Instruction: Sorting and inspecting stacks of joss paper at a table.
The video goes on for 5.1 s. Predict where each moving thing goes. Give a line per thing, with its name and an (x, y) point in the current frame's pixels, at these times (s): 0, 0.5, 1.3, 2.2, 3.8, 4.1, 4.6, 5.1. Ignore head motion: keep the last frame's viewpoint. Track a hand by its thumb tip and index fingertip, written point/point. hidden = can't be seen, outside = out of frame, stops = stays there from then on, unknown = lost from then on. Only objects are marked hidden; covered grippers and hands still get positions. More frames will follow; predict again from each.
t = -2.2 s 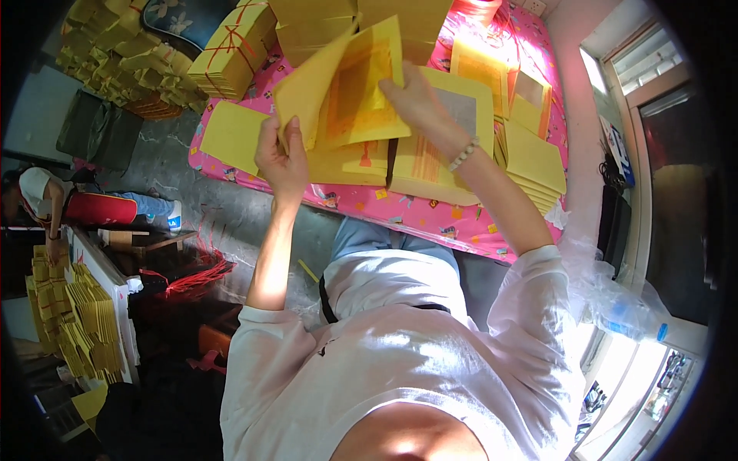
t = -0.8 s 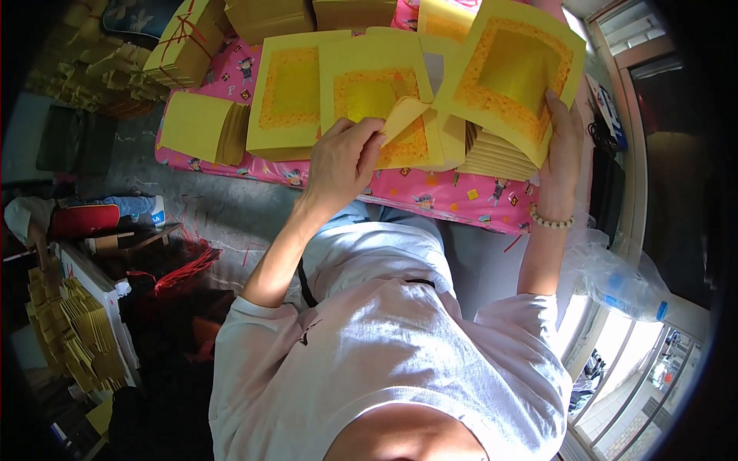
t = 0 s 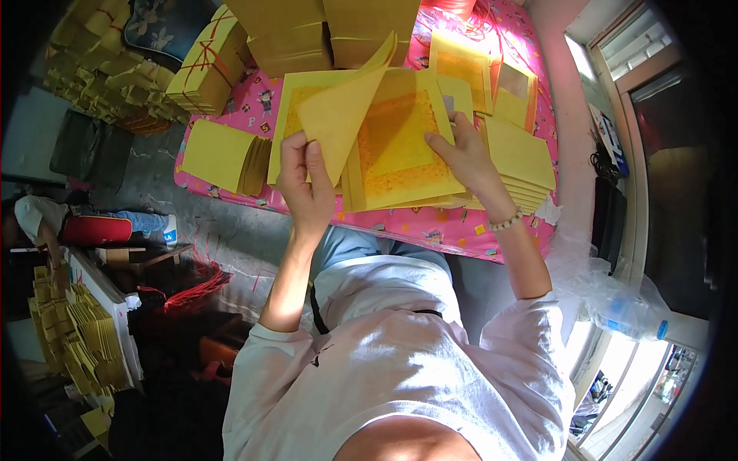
bunch of yellow gold-foil joss paper: (369, 124) (391, 136) (385, 133) (390, 97) (414, 130) (414, 129) (416, 110) (427, 126)
left hand: (310, 144)/(313, 136) (371, 162)/(376, 153) (388, 201)/(407, 169) (323, 126)/(325, 101) (359, 137)/(336, 112) (359, 136)/(335, 112) (358, 120)/(340, 96) (413, 126)/(412, 100)
right hand: (428, 133)/(431, 116) (422, 135)/(427, 117) (447, 130)/(446, 131) (475, 58)/(465, 45) (494, 114)/(493, 94) (497, 120)/(499, 107) (513, 94)/(502, 92) (418, 102)/(403, 96)

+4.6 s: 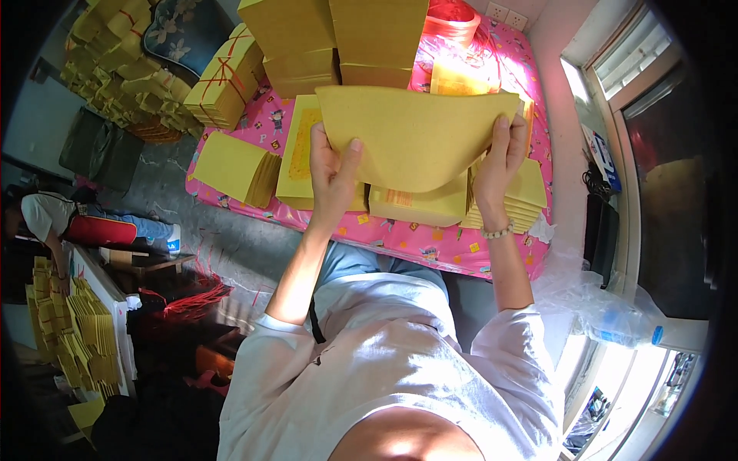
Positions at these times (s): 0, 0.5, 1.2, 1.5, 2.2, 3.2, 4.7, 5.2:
bunch of yellow gold-foil joss paper: (415, 134) (425, 149) (421, 132) (417, 129) (416, 139) (414, 153) (394, 176) (380, 177)
left hand: (363, 141)/(348, 119) (411, 148)/(411, 125) (405, 141)/(380, 113) (405, 122)/(402, 100) (403, 123)/(409, 112) (398, 139)/(398, 121) (376, 160)/(377, 137) (360, 160)/(363, 145)
right hand: (504, 118)/(494, 117) (417, 127)/(404, 122) (421, 153)/(434, 115) (424, 129)/(430, 102) (427, 133)/(425, 117) (428, 141)/(425, 132) (433, 124)/(422, 128) (409, 160)/(403, 160)

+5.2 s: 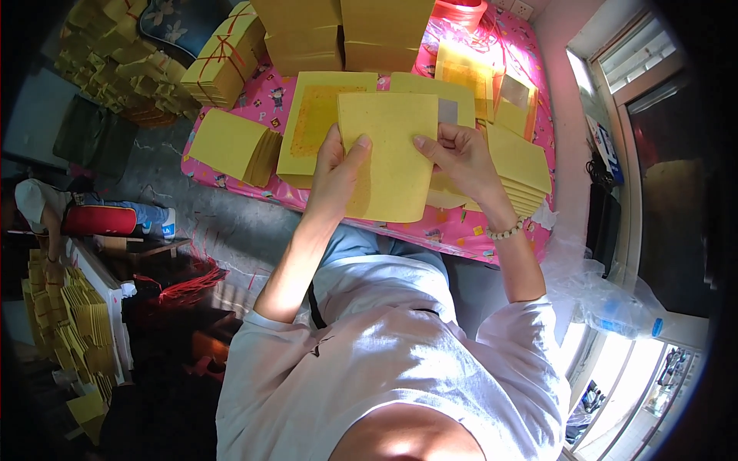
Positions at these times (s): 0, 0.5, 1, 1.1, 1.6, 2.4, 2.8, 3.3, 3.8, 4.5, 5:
bunch of yellow gold-foil joss paper: (387, 154) (358, 152) (322, 144) (314, 143) (290, 155) (217, 138) (230, 144) stops
left hand: (367, 136)/(370, 121) (337, 136)/(337, 118) (306, 136)/(302, 115) (298, 137)/(295, 116) (287, 153)/(282, 136) (209, 141)/(211, 137) (228, 150)/(227, 145) (229, 148)/(224, 147) (234, 153)/(200, 161) (243, 151)/(211, 158) (238, 151)/(207, 158)
right hand: (418, 137)/(410, 138) (391, 153)/(390, 157) (374, 168)/(379, 174) (369, 162)/(375, 169) (341, 126)/(343, 132) (237, 112)/(246, 108) (253, 124)/(262, 116) (256, 122)/(267, 114) (256, 122)/(263, 111) (250, 128)/(249, 118) (249, 111)/(247, 94)

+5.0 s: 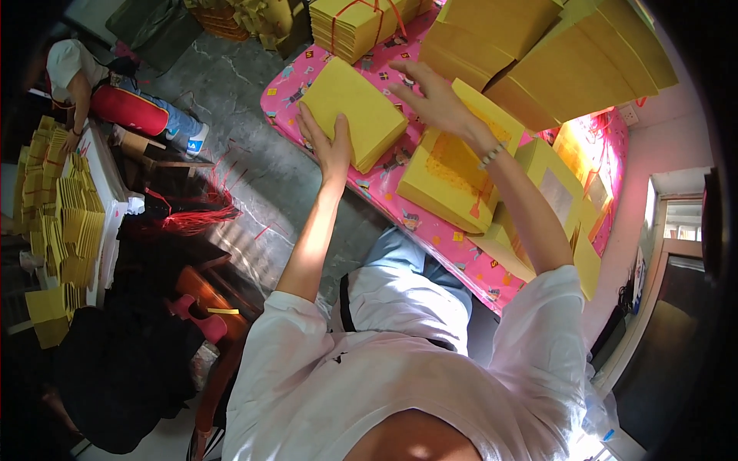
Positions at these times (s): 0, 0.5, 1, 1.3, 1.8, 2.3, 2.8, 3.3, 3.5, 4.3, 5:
bunch of yellow gold-foil joss paper: (352, 109) (353, 110) (377, 121) stops
left hand: (343, 116)/(301, 104) (330, 120)/(293, 107) (375, 163)/(368, 138) (429, 203)/(437, 177) (430, 191)/(428, 183) (430, 181)/(429, 175) (433, 183)/(427, 176) (433, 184)/(428, 176) (434, 188)/(429, 178) stops
right hand: (391, 86)/(390, 64) (474, 160)/(473, 146) (488, 204)/(492, 182) (470, 227)/(478, 198) (474, 221)/(479, 200) (488, 199)/(485, 195) (480, 223)/(484, 193) (479, 216)/(485, 196) (480, 208)/(485, 200) (480, 219)/(487, 201) (484, 215)/(488, 200)

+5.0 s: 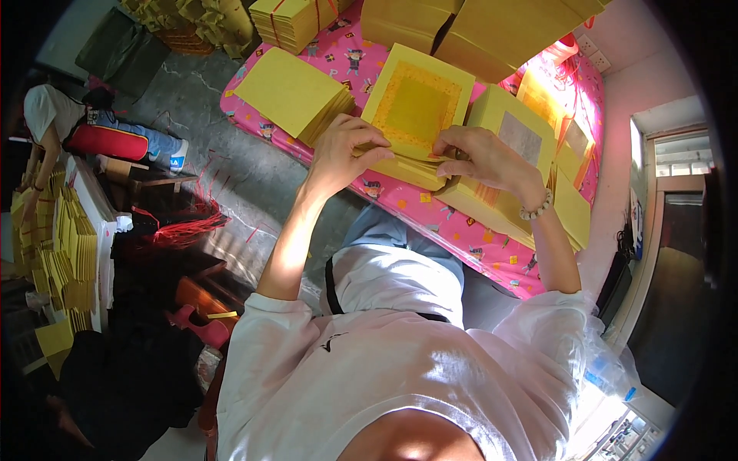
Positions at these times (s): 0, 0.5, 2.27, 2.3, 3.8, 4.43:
bunch of yellow gold-foil joss paper: (417, 107) (418, 106) (418, 104) (418, 105) (419, 104) (425, 93)
left hand: (388, 155)/(382, 145) (389, 151)/(381, 143) (387, 148)/(379, 141) (388, 148)/(379, 140) (385, 146)/(377, 140) (397, 127)/(402, 111)
right hand: (444, 169)/(446, 154) (442, 177)/(445, 151) (436, 178)/(439, 146) (436, 177)/(439, 146) (442, 148)/(440, 138) (462, 110)/(467, 83)

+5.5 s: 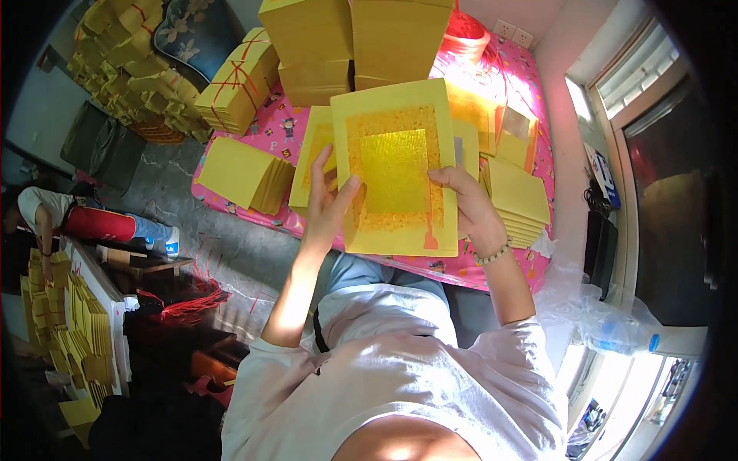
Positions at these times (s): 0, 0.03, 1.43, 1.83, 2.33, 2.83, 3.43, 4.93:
bunch of yellow gold-foil joss paper: (395, 168) (396, 171) (364, 169) (369, 170) (364, 167) (363, 165) (355, 165) (371, 147)
left hand: (364, 190)/(331, 149) (367, 187)/(332, 146) (364, 173)/(365, 178) (345, 159)/(355, 166) (346, 156)/(355, 164) (338, 155)/(351, 159) (326, 155)/(344, 156) (394, 165)/(371, 169)
right hand: (431, 170)/(410, 158) (432, 173)/(412, 159) (404, 165)/(387, 154) (420, 156)/(388, 151) (402, 150)/(375, 149) (409, 148)/(385, 144) (376, 135)/(361, 139) (402, 155)/(390, 145)

